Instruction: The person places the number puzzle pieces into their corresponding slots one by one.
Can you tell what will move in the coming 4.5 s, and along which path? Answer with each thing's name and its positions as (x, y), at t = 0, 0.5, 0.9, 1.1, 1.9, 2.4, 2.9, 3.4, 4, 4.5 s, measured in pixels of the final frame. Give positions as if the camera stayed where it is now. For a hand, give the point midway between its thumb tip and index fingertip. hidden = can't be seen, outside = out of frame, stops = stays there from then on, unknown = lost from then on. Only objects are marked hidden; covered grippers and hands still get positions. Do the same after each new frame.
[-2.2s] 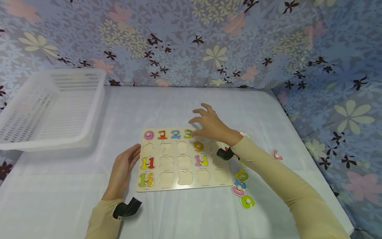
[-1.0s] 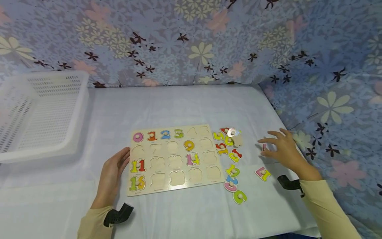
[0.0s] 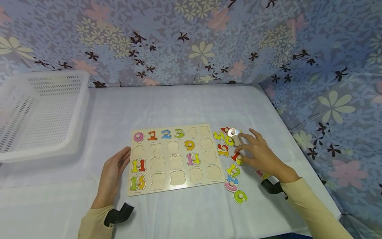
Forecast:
red and green number 18 piece: (238, 158) (240, 157) (233, 146) (216, 146) (192, 174) (177, 177) stops
right hand: (242, 156) (244, 159) (237, 149) (220, 149) (198, 174) (183, 176) (182, 178) (192, 173) (256, 155) (265, 171)

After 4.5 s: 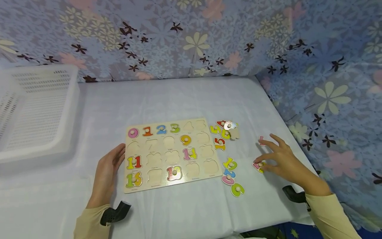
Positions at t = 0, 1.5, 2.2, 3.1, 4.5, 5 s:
yellow and pink number 17 piece: (260, 166) (191, 157) (150, 175) (151, 176) stops
right hand: (262, 164) (197, 159) (158, 176) (156, 173) (239, 149) (233, 163)

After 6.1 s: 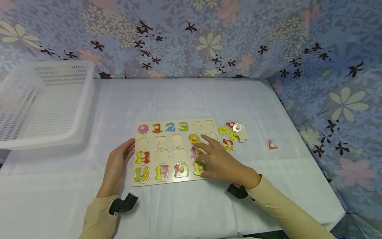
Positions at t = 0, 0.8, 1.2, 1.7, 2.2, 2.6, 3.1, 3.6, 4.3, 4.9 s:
yellow and red number 15 piece: (227, 144) (227, 144) (227, 144) (227, 144) (228, 145) (230, 146) (214, 150) stops
right hand: (204, 169) (213, 163) (258, 148) (254, 147) (232, 145) (235, 148) (220, 153) (222, 151) (240, 176) (241, 173)

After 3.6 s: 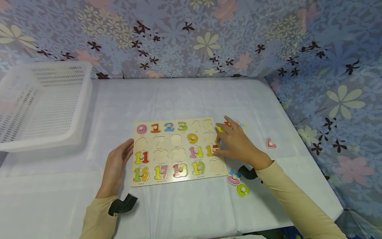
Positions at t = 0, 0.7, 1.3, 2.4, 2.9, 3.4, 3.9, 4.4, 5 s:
blue and pink number 20 piece: (234, 177) (234, 177) (237, 171) (248, 159) (223, 163) (216, 165) stops
right hand: (221, 150) (239, 175) (240, 172) (255, 163) (231, 165) (223, 167) (237, 157) (273, 142) (270, 145)

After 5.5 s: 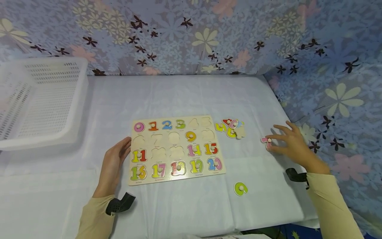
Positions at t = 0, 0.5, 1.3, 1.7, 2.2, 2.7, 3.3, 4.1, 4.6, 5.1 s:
pink number 7 piece: (267, 142) (215, 129) (155, 138) stops
green number 6 piece: (241, 189) (241, 189) (241, 189) (241, 189) (241, 189) (241, 189) (236, 181) (149, 135) (137, 138) (137, 140)
right hand: (271, 143) (220, 132) (163, 142) (178, 132) (228, 156) (244, 187) (238, 182) (155, 137) (139, 141) (141, 138)

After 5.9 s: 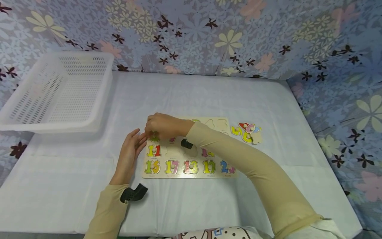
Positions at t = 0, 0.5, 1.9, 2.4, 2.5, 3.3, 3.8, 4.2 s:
yellow number 5 piece: (236, 131) (236, 131) (236, 131) (238, 129) (238, 130) (224, 122) stops
right hand: (157, 137) (158, 137) (249, 130) (243, 131) (242, 131) (230, 125) (225, 125) (230, 121)

